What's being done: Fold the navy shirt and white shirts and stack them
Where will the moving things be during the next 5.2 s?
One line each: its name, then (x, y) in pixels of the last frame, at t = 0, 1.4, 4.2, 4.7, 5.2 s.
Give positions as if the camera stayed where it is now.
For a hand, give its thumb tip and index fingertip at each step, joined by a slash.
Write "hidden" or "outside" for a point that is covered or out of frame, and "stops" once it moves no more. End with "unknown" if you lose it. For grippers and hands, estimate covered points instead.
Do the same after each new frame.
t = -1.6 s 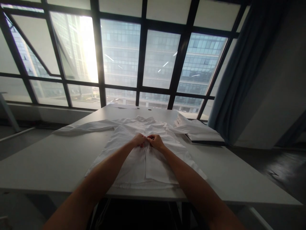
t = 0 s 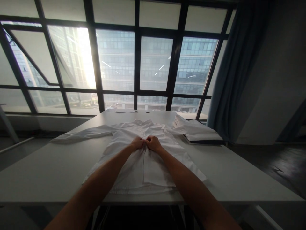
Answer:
left hand: (145, 141)/(144, 145) (145, 149)/(147, 142) (128, 147)/(136, 146) (124, 137)/(127, 137) (118, 138)/(120, 137)
right hand: (145, 141)/(145, 142) (148, 145)/(150, 140) (158, 133)/(156, 137) (162, 139)/(161, 141) (159, 162)/(160, 159)

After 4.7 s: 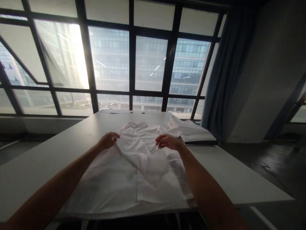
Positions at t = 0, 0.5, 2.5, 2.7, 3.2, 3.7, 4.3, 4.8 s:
white button-up shirt: (138, 157) (136, 158) (139, 151) (139, 152) (139, 152) (137, 154) stops
left hand: (116, 139)/(120, 139) (111, 140)/(113, 139) (123, 123)/(119, 126) (125, 125)/(121, 126) (121, 124)/(118, 126) (125, 134)/(123, 131) (126, 135)/(124, 132) (128, 129)/(124, 126)
right hand: (156, 141)/(156, 143) (153, 166)/(155, 162) (156, 162)/(162, 159) (163, 167)/(168, 163) (163, 165)/(167, 163) (146, 158)/(144, 147) (138, 179)/(129, 158) (130, 156)/(129, 145)

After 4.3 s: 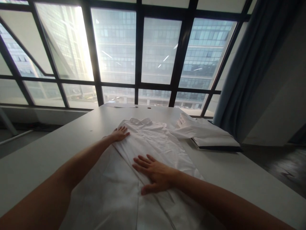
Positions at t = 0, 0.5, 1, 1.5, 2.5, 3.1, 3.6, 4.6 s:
left hand: (129, 134)/(127, 129) (132, 127)/(128, 123) (129, 132)/(127, 127) (125, 140)/(123, 134) (121, 130)/(123, 132) (119, 136)/(116, 138) (119, 133)/(115, 132) (118, 150)/(119, 144)
right hand: (140, 197)/(131, 166) (132, 162)/(132, 146) (132, 164)/(131, 148) (177, 133)/(176, 141) (174, 113)/(174, 113) (149, 152)/(144, 149) (150, 152)/(144, 148) (165, 137)/(167, 136)

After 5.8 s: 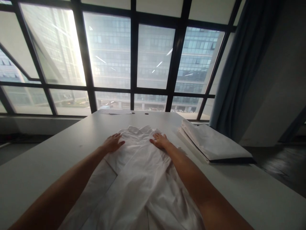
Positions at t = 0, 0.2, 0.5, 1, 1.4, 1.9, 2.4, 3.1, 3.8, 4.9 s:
white button-up shirt: (140, 165) (140, 165) (140, 165) (140, 165) (140, 165) (140, 165) (140, 165) (142, 158) (144, 153) (147, 161)
left hand: (124, 142)/(122, 136) (126, 137)/(124, 135) (127, 137)/(125, 133) (128, 137)/(125, 132) (138, 148)/(140, 140) (127, 210)/(143, 174) (125, 140)/(123, 136) (136, 151)/(135, 144) (143, 162)/(143, 151) (141, 190)/(143, 171)
right hand: (150, 139)/(154, 134) (151, 137)/(153, 132) (150, 136)/(154, 131) (150, 137)/(157, 126) (154, 129)/(156, 125) (153, 134)/(157, 129) (158, 144)/(162, 139) (147, 146)/(150, 139) (146, 159)/(147, 149) (161, 182)/(154, 167)

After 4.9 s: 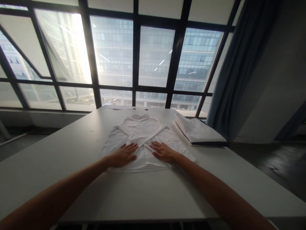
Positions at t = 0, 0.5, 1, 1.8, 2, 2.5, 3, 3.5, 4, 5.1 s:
white button-up shirt: (142, 139) (142, 140) (143, 140) (153, 141) (152, 140) (145, 141) (144, 141) (145, 142) (142, 151) (144, 154)
left hand: (137, 156)/(140, 147) (110, 144)/(103, 144) unknown
right hand: (152, 152)/(148, 145) (176, 143)/(182, 141) (179, 148)/(181, 147) (180, 147)/(180, 147) (180, 144)/(179, 145) (155, 147)/(152, 139) (146, 154)/(143, 146) (152, 164)/(149, 149) (152, 156)/(148, 151) (146, 134)/(146, 130)

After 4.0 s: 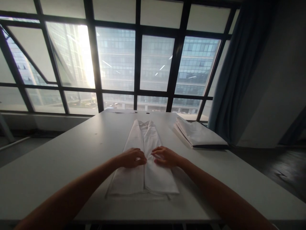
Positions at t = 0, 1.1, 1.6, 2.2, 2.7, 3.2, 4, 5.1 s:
white button-up shirt: (144, 153) (146, 156) (146, 156) (146, 156) (146, 156) (147, 148) (147, 143) (154, 148)
left hand: (148, 163)/(149, 164) (151, 168)/(155, 158) (150, 154)/(153, 148) (142, 134)/(141, 131) (143, 144)/(141, 139) (144, 138)/(145, 134) (143, 151)/(144, 145) (129, 145)/(130, 147)
right hand: (154, 159)/(151, 154) (149, 137)/(148, 134) (149, 131)/(151, 127) (150, 139)/(152, 135) (145, 143)/(150, 138) (145, 139)/(148, 137) (152, 149)/(151, 144) (166, 145)/(164, 147)

